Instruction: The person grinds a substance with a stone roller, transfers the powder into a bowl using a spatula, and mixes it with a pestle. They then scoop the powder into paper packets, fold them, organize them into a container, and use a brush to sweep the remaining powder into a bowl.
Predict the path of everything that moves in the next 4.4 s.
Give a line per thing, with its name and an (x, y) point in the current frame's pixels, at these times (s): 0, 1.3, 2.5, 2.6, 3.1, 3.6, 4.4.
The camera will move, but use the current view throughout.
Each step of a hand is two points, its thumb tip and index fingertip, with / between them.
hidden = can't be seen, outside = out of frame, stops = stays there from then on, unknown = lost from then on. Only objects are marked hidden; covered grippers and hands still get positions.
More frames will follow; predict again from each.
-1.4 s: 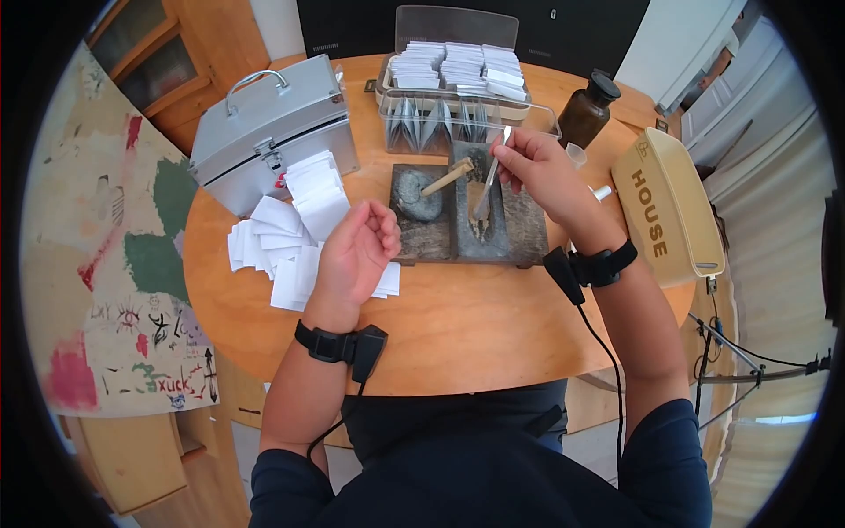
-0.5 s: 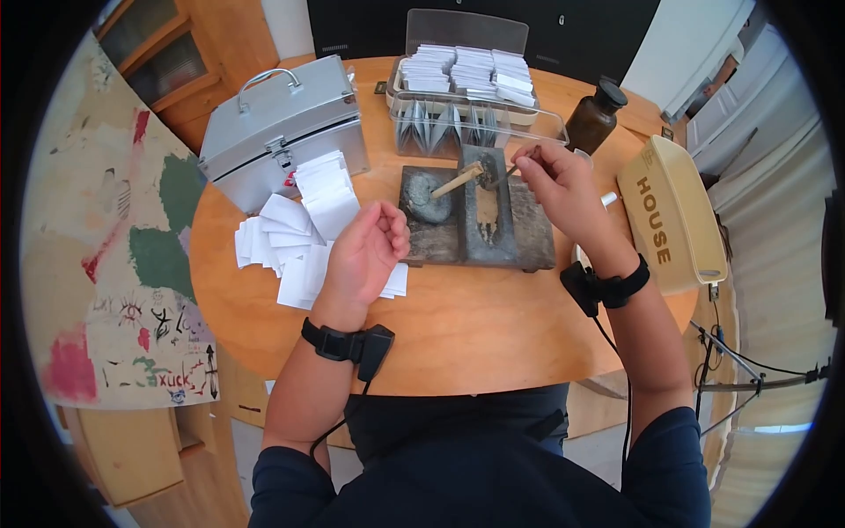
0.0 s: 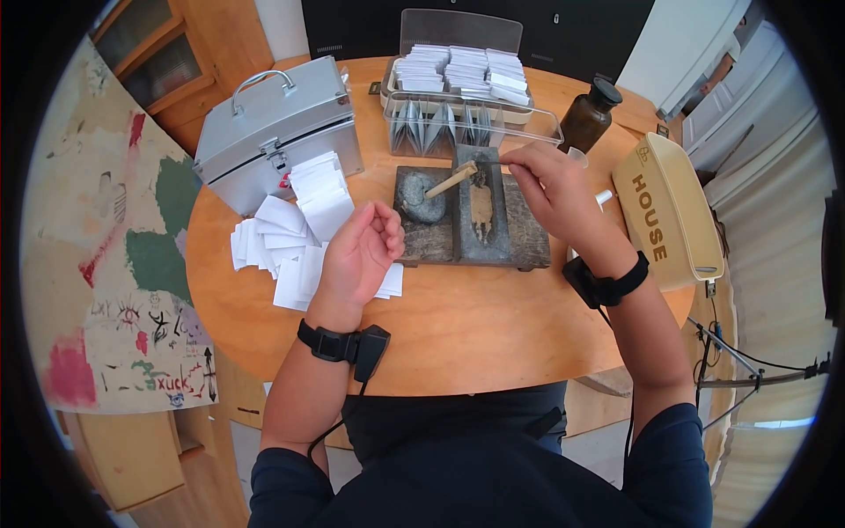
thin metal spatula: (507, 162) (505, 182) (522, 208) (521, 218) (523, 198) (516, 194) (512, 183)
right hand: (515, 167)/(510, 160) (513, 189)/(506, 183) (533, 208)/(526, 205) (532, 217)/(525, 214) (532, 191)/(524, 192) (521, 189)/(516, 187) (519, 189)/(513, 185)

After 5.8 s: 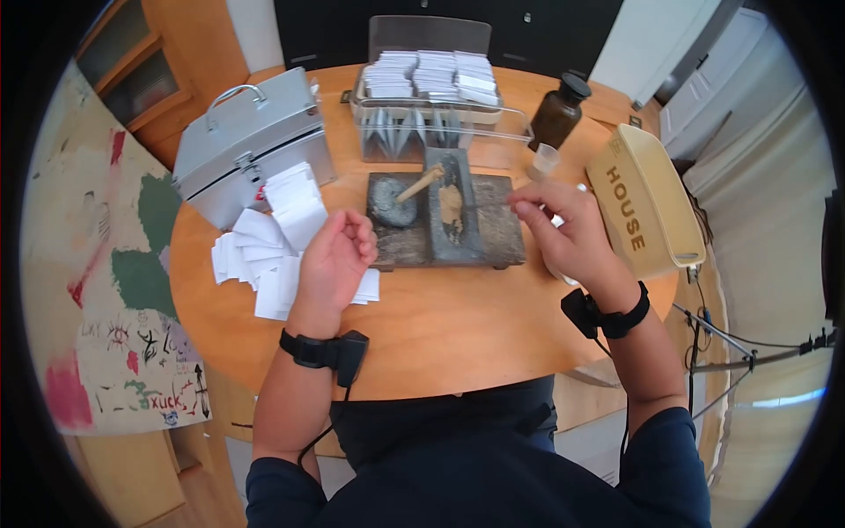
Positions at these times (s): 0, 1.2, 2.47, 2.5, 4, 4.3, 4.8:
stone roller wheel with wooden axle: (395, 202) (395, 202) (446, 160) (447, 160) (454, 193) stops
left hand: (336, 212)/(354, 221) (359, 206)/(362, 197) (423, 157)/(412, 164) (424, 156)/(412, 165) (427, 186)/(422, 187) (424, 181)/(419, 189) (426, 190)/(415, 194)
right hand: (526, 207)/(516, 202) (543, 222)/(544, 204) (499, 164)/(496, 180) (499, 165)/(496, 181) (494, 191)/(493, 193) stops

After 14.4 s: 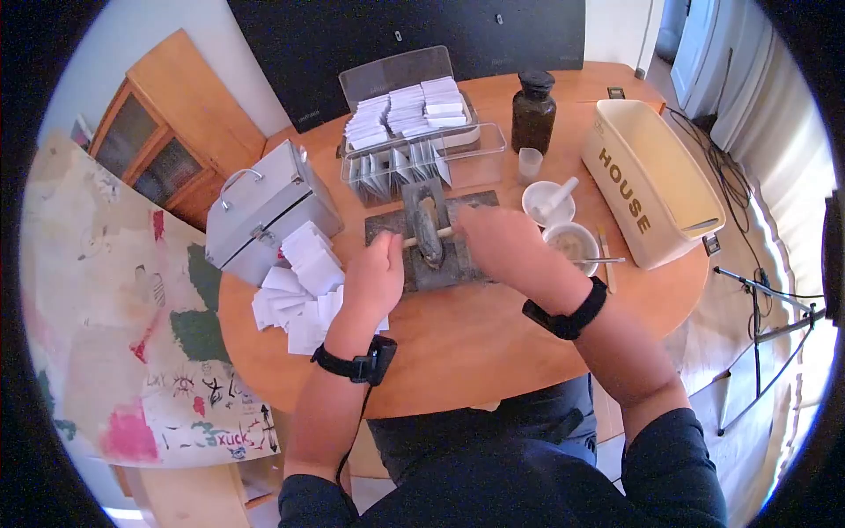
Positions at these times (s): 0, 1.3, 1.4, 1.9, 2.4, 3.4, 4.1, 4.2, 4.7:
stone roller wheel with wooden axle: (428, 238) (426, 221) (427, 220) (426, 219) (427, 219) (430, 227) (427, 224) (431, 238) (432, 239)
left hand: (397, 231)/(393, 242) (394, 221)/(392, 233) (393, 220)/(394, 231) (393, 220)/(394, 227) (394, 221)/(397, 228) (403, 229)/(395, 238) (397, 237)/(391, 238) (399, 248)/(392, 247) (400, 249)/(392, 249)
right hand: (462, 225)/(470, 225) (459, 215)/(461, 213) (460, 216)/(460, 214) (452, 211)/(463, 213) (454, 213)/(462, 210) (463, 219)/(471, 218) (461, 212)/(469, 213) (462, 219)/(470, 219) (463, 226)/(471, 225)

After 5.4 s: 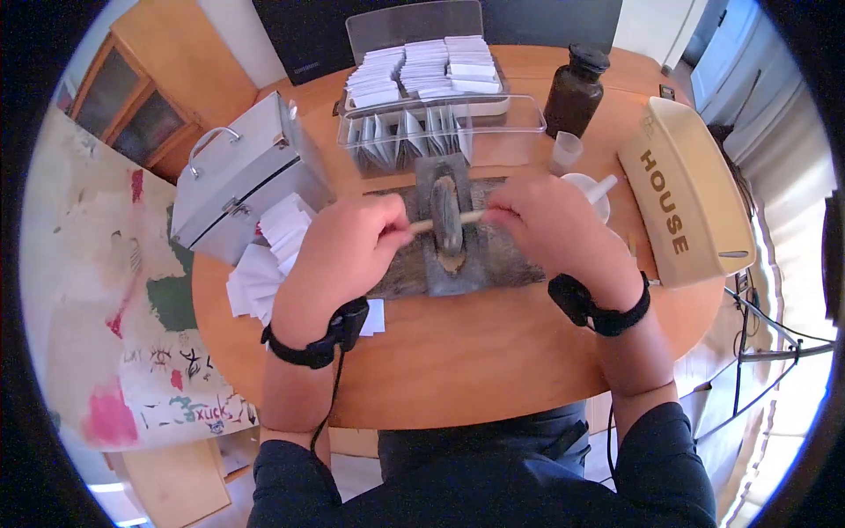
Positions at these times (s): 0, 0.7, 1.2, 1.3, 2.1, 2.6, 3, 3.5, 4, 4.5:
stone roller wheel with wooden axle: (448, 220) (446, 206) (448, 223) (447, 230) (449, 231) (446, 209) stops
left hand: (406, 236)/(393, 232) (400, 231)/(394, 224) (399, 237)/(393, 233) (400, 239)/(394, 234) (405, 236)/(397, 232) (404, 224)/(397, 220) (402, 222)/(399, 215) (400, 218)/(398, 214) stops

